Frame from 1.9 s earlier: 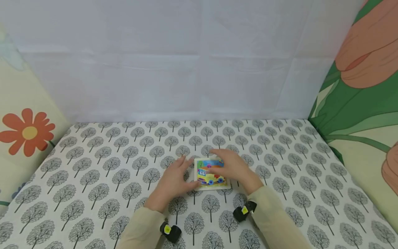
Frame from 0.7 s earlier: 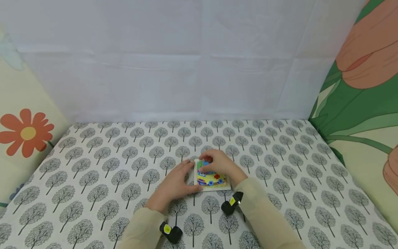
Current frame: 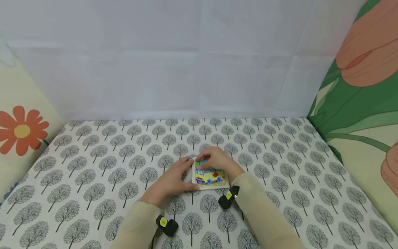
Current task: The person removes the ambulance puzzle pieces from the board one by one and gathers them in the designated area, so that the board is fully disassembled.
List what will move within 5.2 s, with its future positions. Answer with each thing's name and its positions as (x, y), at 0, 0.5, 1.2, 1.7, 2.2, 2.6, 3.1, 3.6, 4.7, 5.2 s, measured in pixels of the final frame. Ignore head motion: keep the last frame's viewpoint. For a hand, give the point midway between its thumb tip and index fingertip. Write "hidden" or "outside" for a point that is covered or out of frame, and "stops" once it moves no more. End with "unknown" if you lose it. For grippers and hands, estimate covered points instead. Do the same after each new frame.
green and blue corner puzzle piece: (199, 163) (198, 164) (199, 163) (198, 163) (198, 162) (199, 162) (198, 163) (198, 163) (206, 154) (217, 153)
right hand: (184, 163) (184, 163) (184, 163) (184, 162) (185, 163) (184, 162) (185, 158) (182, 163) (192, 152) (204, 149)

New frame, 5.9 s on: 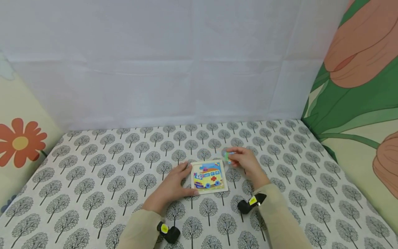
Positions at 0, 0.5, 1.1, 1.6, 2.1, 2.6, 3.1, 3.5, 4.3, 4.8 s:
right hand: (214, 153) (215, 156) (215, 157) (217, 152) (205, 156) (194, 163) (190, 166) stops

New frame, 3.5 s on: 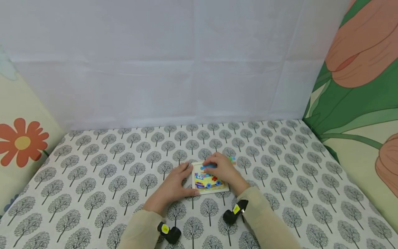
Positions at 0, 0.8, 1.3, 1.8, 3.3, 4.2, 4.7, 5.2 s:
blue and red puzzle piece: (206, 167) (206, 167) (206, 166) (206, 166) (208, 164) (219, 155) (229, 154) (237, 155)
right hand: (190, 166) (190, 167) (190, 167) (190, 166) (189, 161) (204, 151) (214, 151) (221, 152)

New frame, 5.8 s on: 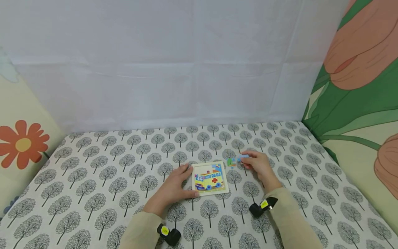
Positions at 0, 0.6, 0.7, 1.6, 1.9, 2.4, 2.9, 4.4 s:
right hand: (228, 155) (227, 158) (227, 158) (229, 157) (231, 152) (224, 152) (213, 156) (200, 168)

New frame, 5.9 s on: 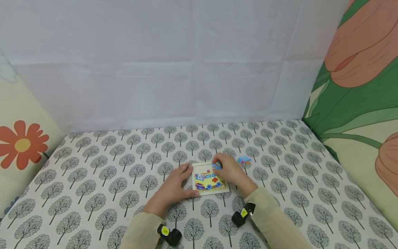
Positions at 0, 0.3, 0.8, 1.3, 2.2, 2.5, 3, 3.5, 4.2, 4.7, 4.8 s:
blue and orange corner puzzle piece: (217, 166) (217, 166) (217, 164) (218, 161) (227, 161) (232, 160) (239, 159) (249, 160) (254, 160) stops
right hand: (200, 167) (200, 166) (202, 160) (205, 158) (215, 154) (219, 154) (226, 153) (234, 151) (241, 151) stops

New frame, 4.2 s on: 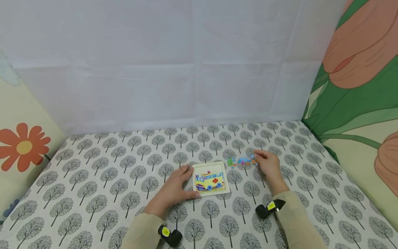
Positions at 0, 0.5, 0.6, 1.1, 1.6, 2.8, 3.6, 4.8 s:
right hand: (241, 152) (240, 154) (240, 154) (240, 155) (240, 154) (223, 159) (207, 165) (189, 173)

